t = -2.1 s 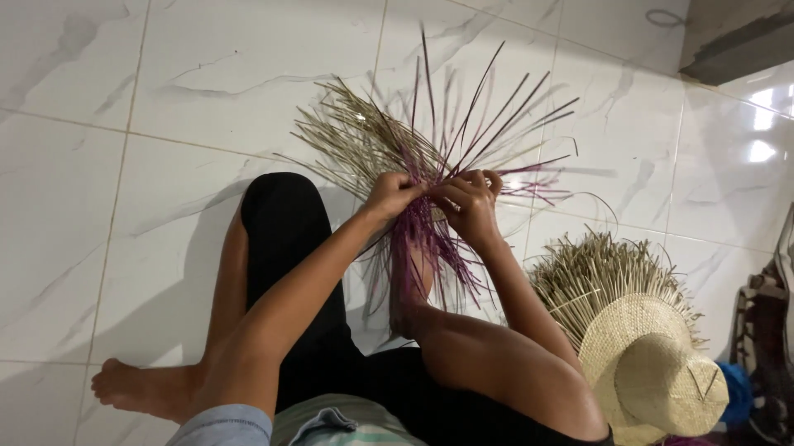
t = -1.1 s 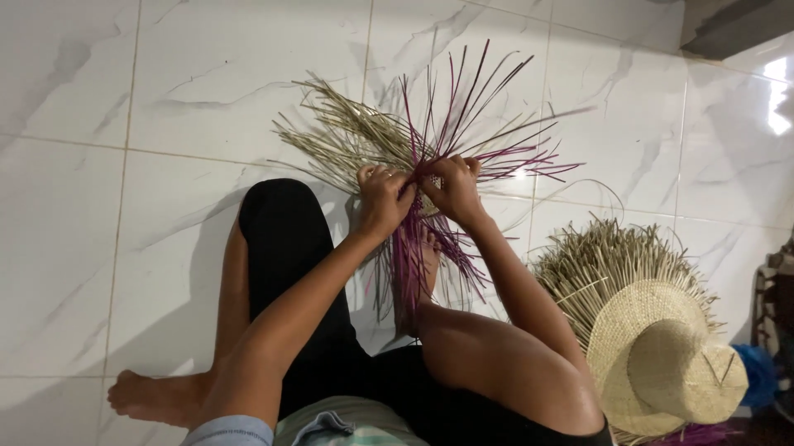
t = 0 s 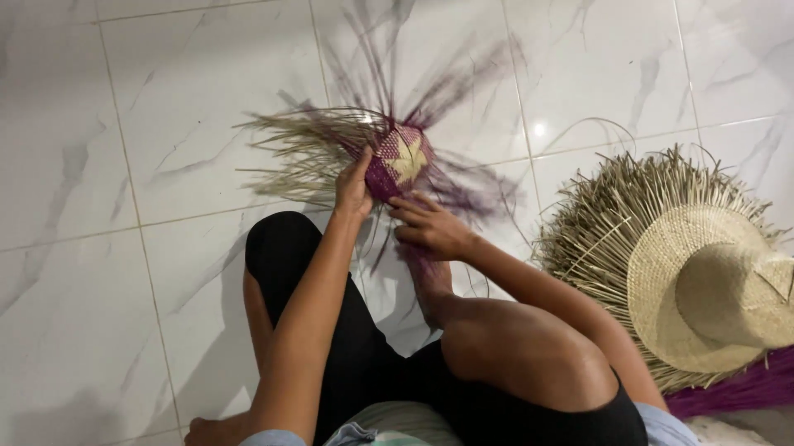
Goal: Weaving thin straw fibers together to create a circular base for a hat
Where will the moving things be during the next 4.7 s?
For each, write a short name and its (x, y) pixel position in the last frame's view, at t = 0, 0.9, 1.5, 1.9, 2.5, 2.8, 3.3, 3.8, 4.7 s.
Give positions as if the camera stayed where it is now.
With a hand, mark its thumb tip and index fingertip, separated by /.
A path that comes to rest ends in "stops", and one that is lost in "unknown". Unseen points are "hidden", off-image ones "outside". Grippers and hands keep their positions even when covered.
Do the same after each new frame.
purple and natural woven straw hat base: (402, 161) (391, 150) (440, 176) (442, 183) (432, 189) (432, 193) (427, 193) stops
left hand: (370, 149)/(372, 160) (381, 143)/(367, 159) (365, 143)/(401, 165) (406, 166)/(349, 148) (424, 179)/(406, 191) (421, 191)/(404, 196) (411, 180)/(400, 192) (401, 180)/(401, 192) (391, 174)/(397, 204)
right hand: (398, 241)/(401, 237) (412, 201)/(421, 143) (476, 214)/(476, 178) (468, 217)/(473, 183) (462, 229)/(456, 199) (472, 244)/(466, 232) (447, 242)/(439, 210) (455, 242)/(440, 213) (409, 225)/(418, 224)

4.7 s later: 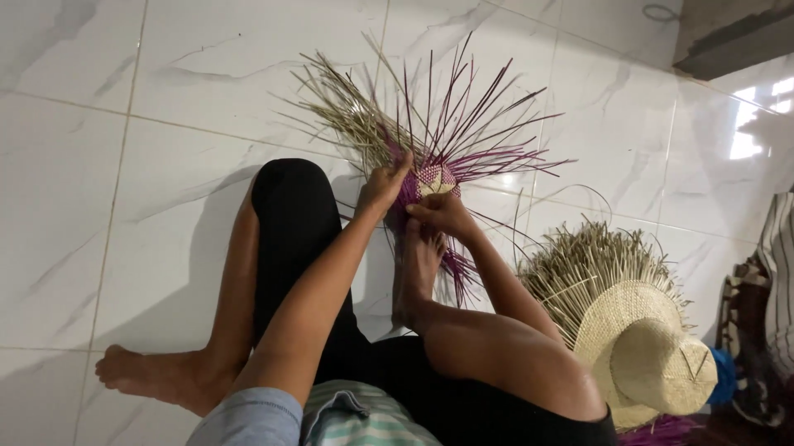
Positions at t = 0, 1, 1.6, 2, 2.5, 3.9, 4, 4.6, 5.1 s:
purple and natural woven straw hat base: (433, 186) (434, 182) (435, 192) (432, 201) (440, 190) (455, 209) (462, 202) (463, 199) (452, 199)
left hand: (409, 160)/(401, 192) (407, 177)/(406, 175) (416, 192)/(414, 188) (411, 195)/(409, 193) (417, 170)/(413, 189) (440, 193)/(434, 202) (443, 190)/(435, 202) (449, 178)/(427, 200) (428, 194)/(417, 192)
right hand: (411, 213)/(418, 216) (409, 204)/(417, 205) (432, 205)/(438, 204) (429, 213)/(435, 217) (431, 240)/(426, 216) (441, 187)/(441, 184) (418, 194)/(416, 189) (448, 205)/(447, 212) (441, 205)/(441, 210)

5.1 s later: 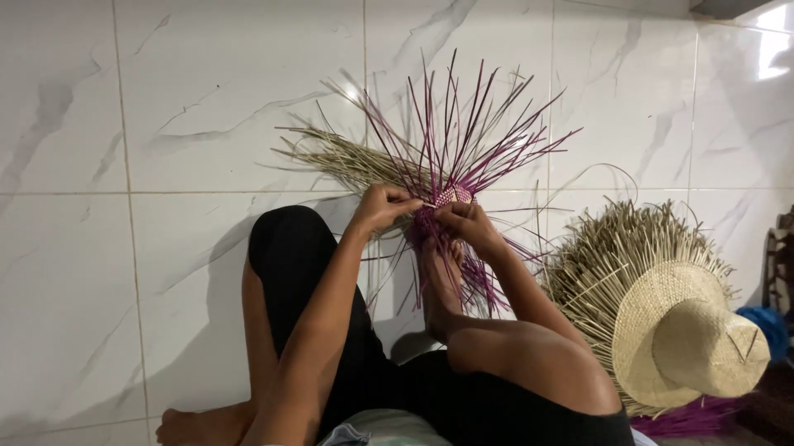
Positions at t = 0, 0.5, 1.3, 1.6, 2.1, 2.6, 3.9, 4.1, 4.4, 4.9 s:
purple and natural woven straw hat base: (447, 207) (447, 208) (449, 208) (449, 207) (444, 203) (435, 213) stops
left hand: (420, 207)/(411, 204) (416, 215)/(414, 211) (422, 214)/(416, 212) (419, 210)/(411, 209) (412, 210)/(409, 206) (410, 207)/(410, 202) (403, 202)/(402, 202) (409, 203)/(411, 200) (410, 196)/(414, 193) (413, 197)/(417, 192)
right hand: (437, 216)/(438, 220) (436, 217)/(436, 221) (433, 223)/(434, 226) (435, 219)/(434, 220) (435, 214)/(434, 216) (409, 198)/(411, 189) (396, 201)/(413, 190) (406, 201)/(415, 190) (413, 209)/(413, 208) (411, 199)/(421, 190)

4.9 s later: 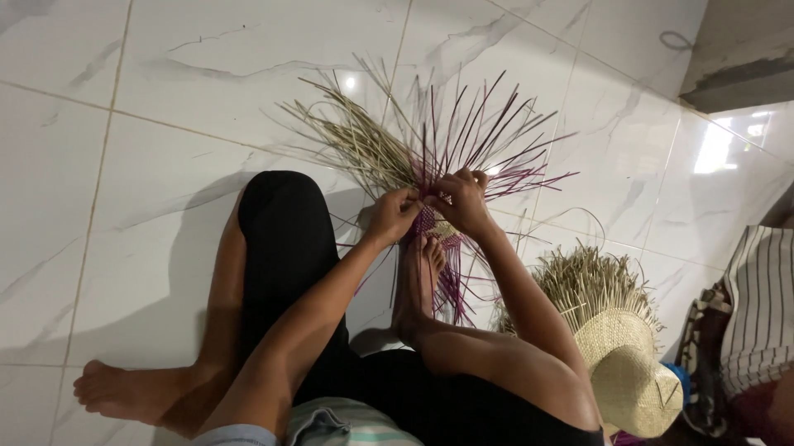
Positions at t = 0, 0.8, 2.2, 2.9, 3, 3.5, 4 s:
left hand: (421, 201)/(424, 198) (425, 204)/(421, 202) (423, 207)/(418, 211) (424, 205)/(420, 217) (425, 205)/(420, 213) (426, 206)/(424, 211) (434, 210)/(431, 216)
right hand: (423, 202)/(434, 197) (425, 216)/(429, 212) (431, 218)/(433, 214) (437, 207)/(439, 207) (434, 201)/(434, 201) (428, 214)/(436, 207) (439, 229)/(436, 227)

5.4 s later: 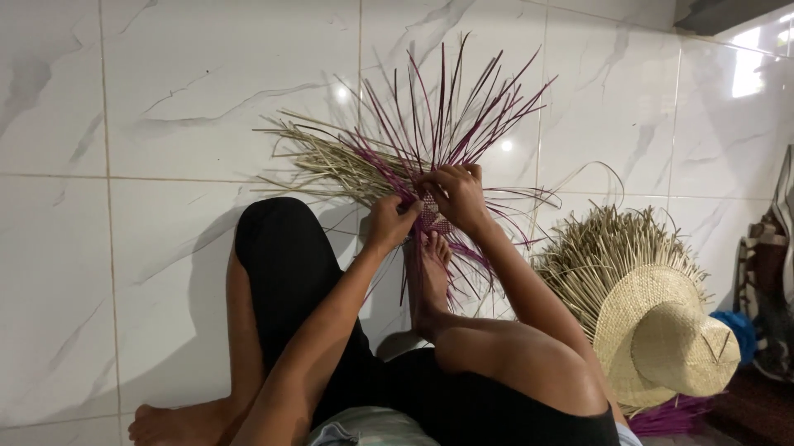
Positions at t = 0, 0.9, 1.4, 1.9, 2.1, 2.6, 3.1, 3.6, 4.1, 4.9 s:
purple and natural woven straw hat base: (434, 213) (449, 204) (447, 208) (447, 206) (448, 206) (450, 202) (444, 206) stops
left hand: (417, 203)/(412, 215) (425, 205)/(423, 217) (426, 206)/(424, 212) (428, 202)/(413, 219) (433, 215)/(427, 213) (422, 209)/(420, 204) (416, 201)/(418, 199) (417, 201)/(417, 197) (424, 202)/(422, 198) (425, 203)/(418, 199)
right hand: (422, 185)/(422, 183) (442, 210)/(441, 207) (435, 212)/(432, 208) (445, 201)/(446, 218) (438, 213)/(433, 224) (434, 212)/(434, 219) (429, 213)/(423, 198) (411, 200)/(424, 189) (417, 200)/(426, 193) (420, 196)/(432, 188)

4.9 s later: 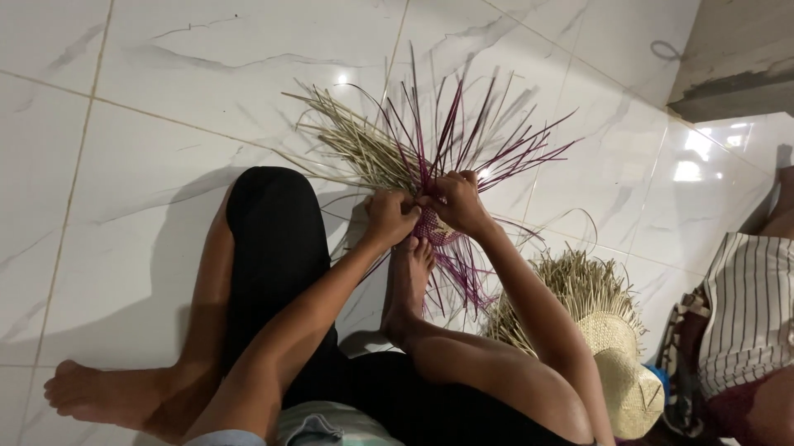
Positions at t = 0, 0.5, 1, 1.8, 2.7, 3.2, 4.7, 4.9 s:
right hand: (419, 204)/(431, 199) (417, 202)/(429, 194) (420, 208)/(434, 202) (432, 215)/(431, 211) (426, 207)/(436, 205) (433, 198)/(437, 204) (426, 202)/(431, 194) (428, 218)/(432, 211)

